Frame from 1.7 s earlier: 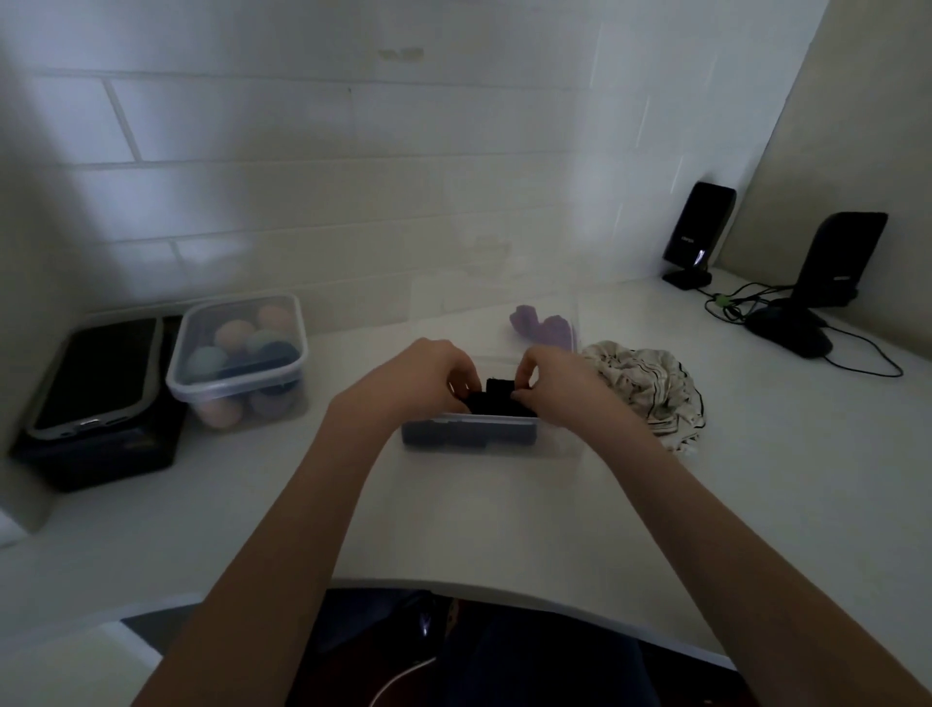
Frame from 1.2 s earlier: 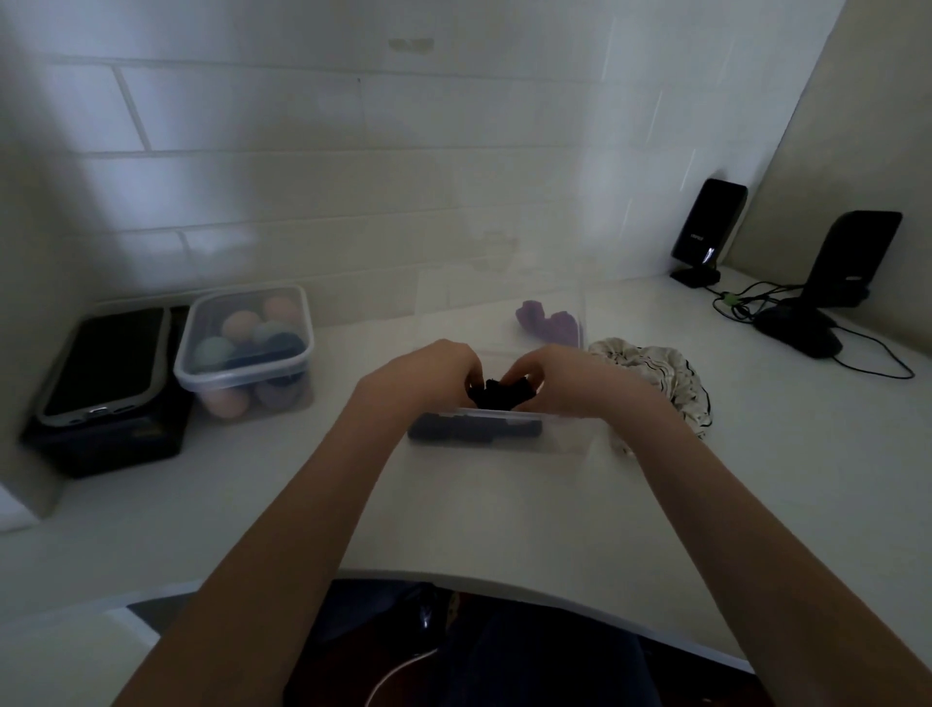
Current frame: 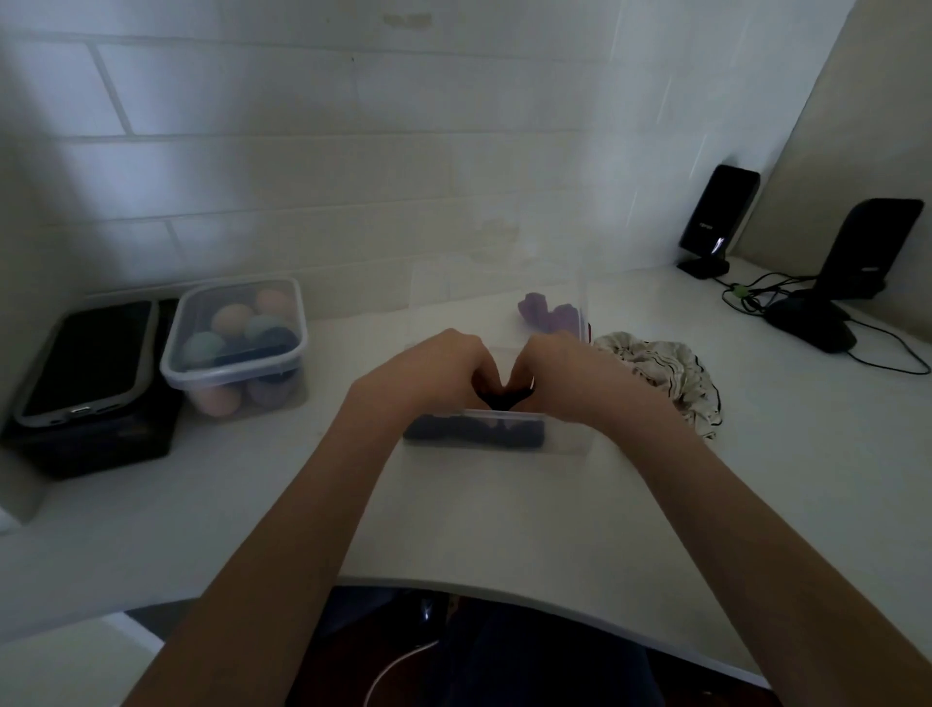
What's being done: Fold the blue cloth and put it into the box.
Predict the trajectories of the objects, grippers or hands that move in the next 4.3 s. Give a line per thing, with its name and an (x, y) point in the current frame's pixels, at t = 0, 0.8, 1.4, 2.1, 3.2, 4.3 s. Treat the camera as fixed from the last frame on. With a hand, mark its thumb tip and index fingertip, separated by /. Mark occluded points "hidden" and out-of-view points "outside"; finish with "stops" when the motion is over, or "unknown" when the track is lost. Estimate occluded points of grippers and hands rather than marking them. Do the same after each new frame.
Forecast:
black cloth: (502, 399) (511, 394) (521, 403) stops
blue cloth: hidden hidden (701, 390) (664, 379) (716, 371) (718, 380)
cream striped cloth: (666, 376) (666, 376) (665, 375) (648, 367) (661, 415) (661, 415)
left hand: (495, 398)/(488, 411) (474, 385)/(495, 378) (696, 449)/(685, 375) (625, 418)/(636, 402) (717, 383)/(700, 384) (716, 394)/(733, 372)
right hand: (502, 397)/(512, 397) (557, 332)/(557, 344) (697, 386)/(696, 388) (676, 392)/(680, 383) (741, 334)/(713, 334) (733, 343)/(728, 355)

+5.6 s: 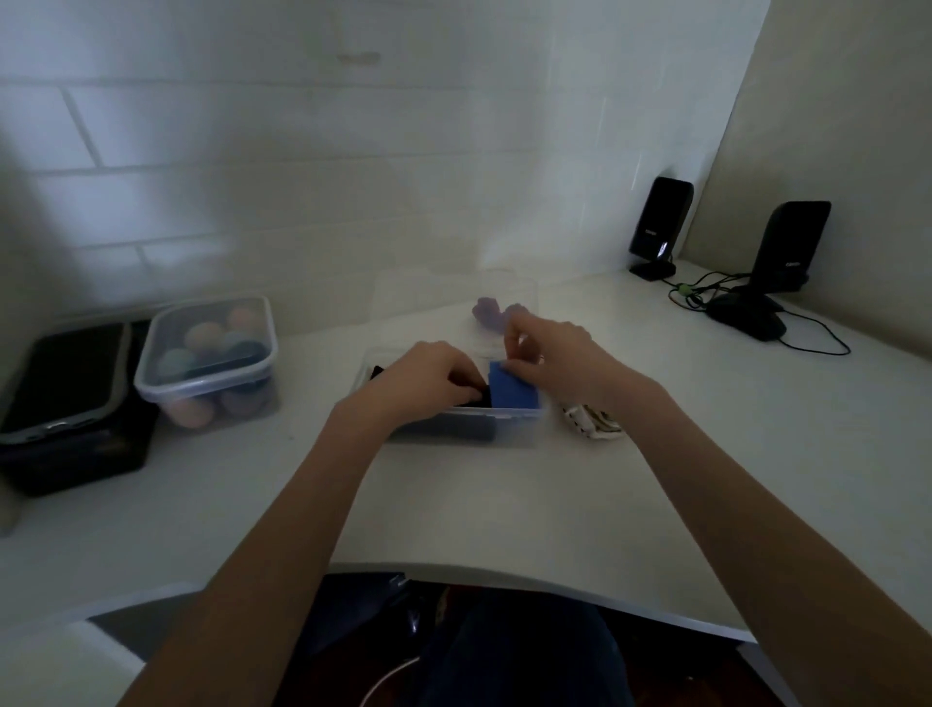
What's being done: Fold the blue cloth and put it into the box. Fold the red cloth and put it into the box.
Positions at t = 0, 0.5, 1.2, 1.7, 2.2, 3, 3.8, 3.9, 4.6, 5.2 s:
blue cloth: (513, 389) (506, 399) (511, 410) (514, 413) (517, 413) (522, 404) stops
red cloth scrunchie: (498, 316) (498, 316) (498, 316) (498, 316) (498, 316) (498, 316) (550, 267) (552, 256) (444, 338) (426, 329)
left hand: (476, 392)/(485, 385) (483, 387)/(489, 388) (506, 406)/(493, 401) (481, 380)/(468, 393) (483, 384)/(462, 398) (448, 342)/(455, 348) (419, 345)/(423, 353) (424, 348)/(426, 352) (422, 299)/(439, 289) (424, 344)/(436, 323)
right hand: (504, 364)/(515, 357) (500, 390)/(504, 379) (484, 401)/(486, 382) (495, 394)/(522, 386) (517, 387)/(522, 383) (556, 277)/(544, 280) (548, 261)/(547, 282) (549, 246)/(544, 264) (459, 358)/(479, 364) (430, 313)/(438, 321)

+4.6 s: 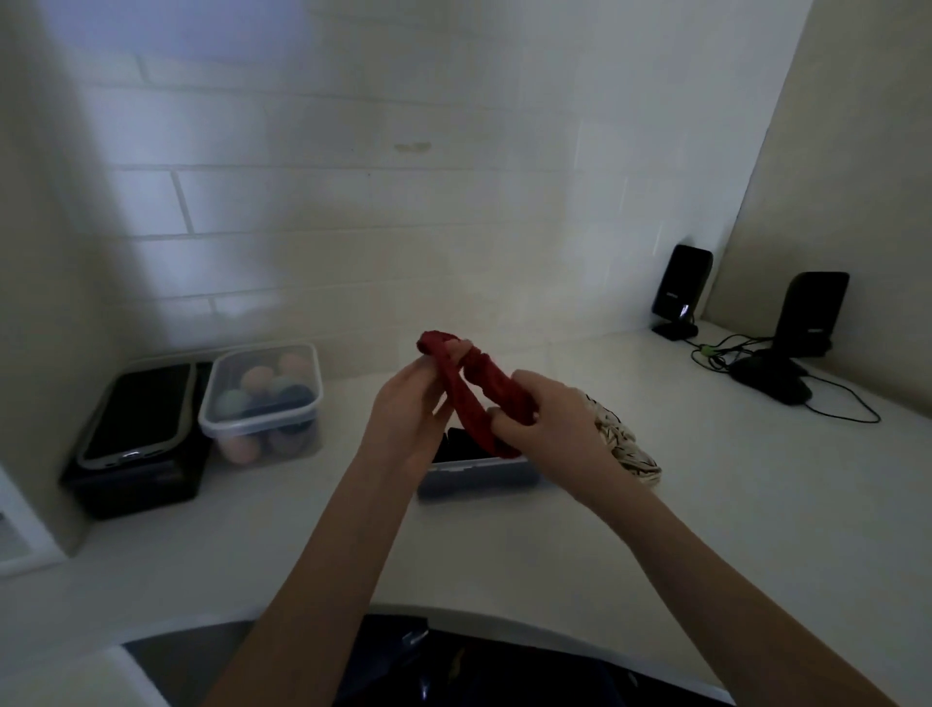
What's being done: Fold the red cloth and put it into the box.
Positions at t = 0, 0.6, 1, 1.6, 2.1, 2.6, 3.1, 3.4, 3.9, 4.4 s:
red cloth scrunchie: (476, 391) (457, 382) (448, 422) (449, 451) (446, 455) (442, 445) (457, 456) (461, 452) (452, 450) (454, 449)
left hand: (458, 355)/(474, 346) (459, 395)/(470, 377) (442, 420)/(444, 394) (423, 452)/(423, 434) (431, 456)/(418, 449) (433, 446)/(424, 409) (445, 456)/(461, 456) (450, 460)/(462, 450) (456, 476)/(436, 433) (428, 437)/(434, 405)
right hand: (490, 410)/(508, 417) (464, 368)/(472, 375) (457, 415)/(451, 402) (451, 466)/(432, 444) (451, 455)/(447, 443) (502, 374)/(494, 382) (552, 390)/(541, 394) (474, 433)/(461, 412) (448, 471)/(445, 428) (508, 366)/(516, 386)

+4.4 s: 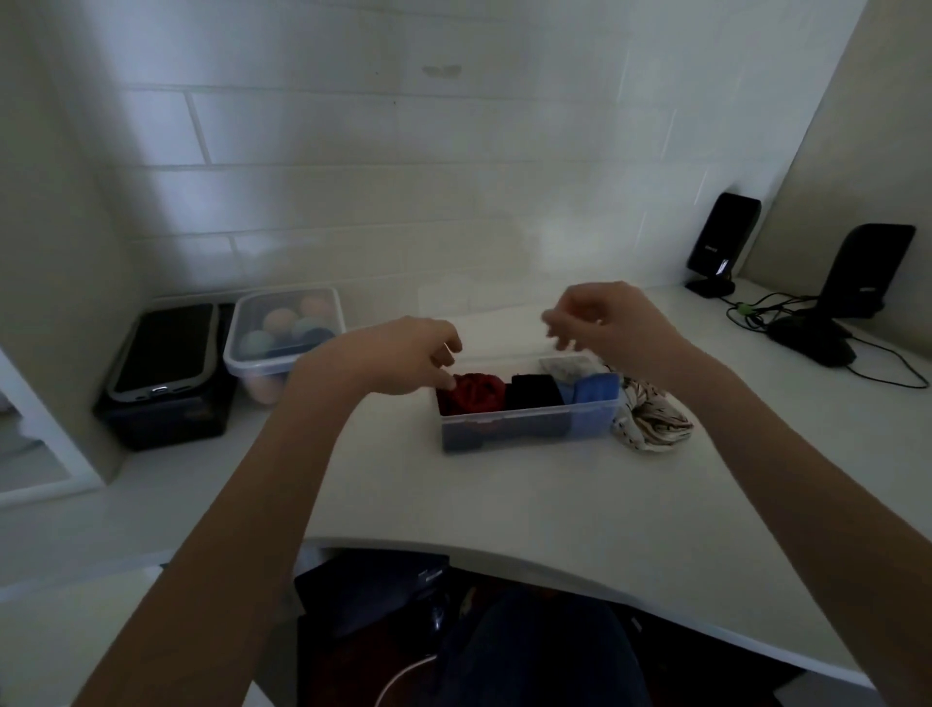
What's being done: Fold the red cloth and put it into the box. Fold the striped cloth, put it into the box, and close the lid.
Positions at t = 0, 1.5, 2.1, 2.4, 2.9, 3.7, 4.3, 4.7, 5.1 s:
black cloth: (533, 392) (555, 384) stops
blue cloth: (591, 399) (592, 396) (611, 407) stops
cream striped cloth: (647, 410) (647, 410) (647, 410) (647, 410) (665, 358) (686, 340) (595, 328) (612, 338) (620, 330)
left hand: (454, 383)/(460, 352) (534, 392)/(530, 385) (517, 369)/(537, 369) (503, 345)/(532, 356) (569, 380)/(579, 317) (650, 340)/(651, 341) (587, 294)/(548, 227) (618, 352)/(602, 359) (586, 367)/(610, 330)
right hand: (541, 312)/(547, 334) (571, 410)/(545, 392) (570, 383)/(557, 381) (623, 357)/(612, 336) (673, 338)/(667, 352) (685, 256)/(646, 293) (613, 310)/(618, 244) (621, 292)/(617, 271) (614, 301)/(594, 300)

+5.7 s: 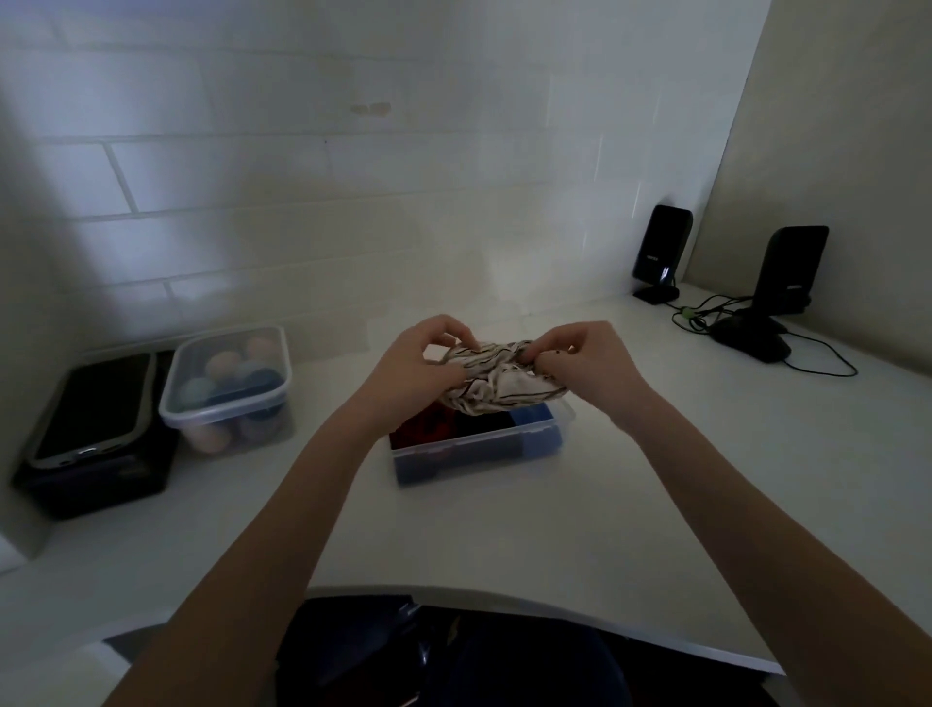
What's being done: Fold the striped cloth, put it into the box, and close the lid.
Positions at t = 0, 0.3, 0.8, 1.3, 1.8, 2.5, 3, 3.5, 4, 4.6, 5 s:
cream striped cloth: (498, 378) (509, 406) (510, 412) (524, 408) (514, 415) (511, 410) (510, 414) (502, 413) (501, 415) (498, 404) (486, 412)
left hand: (460, 369)/(481, 348) (474, 422)/(494, 393) (477, 417)/(466, 395) (520, 402)/(492, 405) (493, 421)/(492, 383) (504, 425)/(505, 385) (488, 410)/(461, 417) (466, 418)/(466, 398) (469, 428)/(466, 400) (438, 401)/(466, 380) (456, 433)/(472, 395)
right hand: (538, 363)/(517, 357) (524, 395)/(516, 379) (552, 396)/(517, 387) (513, 387)/(520, 388) (550, 413)/(531, 386) (529, 405)/(508, 370) (537, 404)/(514, 380) (546, 411)/(515, 386) (547, 404)/(534, 405) (528, 365)/(506, 358) (484, 418)/(458, 395)

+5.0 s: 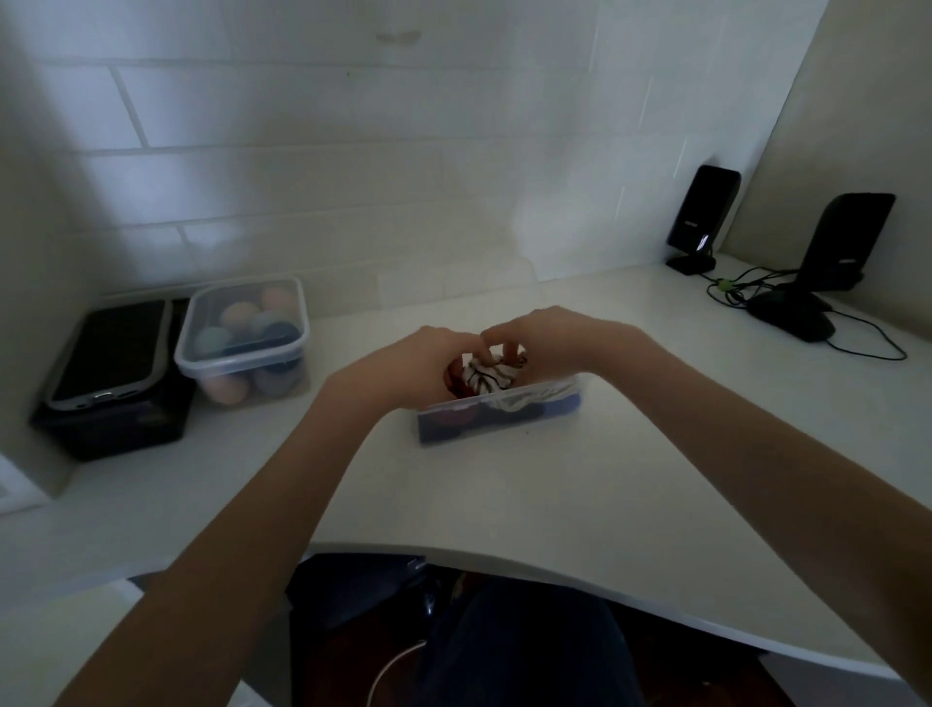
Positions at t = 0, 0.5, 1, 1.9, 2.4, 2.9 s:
clear plastic box with hinged lid: (497, 399) (493, 391) (499, 380) (492, 387) (475, 372) (384, 325)
red cloth scrunchie: (454, 382) (427, 378) stops
left hand: (477, 397)/(494, 360) (406, 305)/(381, 311) (389, 306)/(428, 340) (407, 351)/(420, 347) (452, 390)/(455, 362) (393, 348)/(373, 299)
right hand: (506, 384)/(479, 359) (553, 285)/(543, 302) (602, 297)/(563, 327) (569, 338)/(547, 339) (515, 379)/(498, 337) (432, 324)/(405, 298)

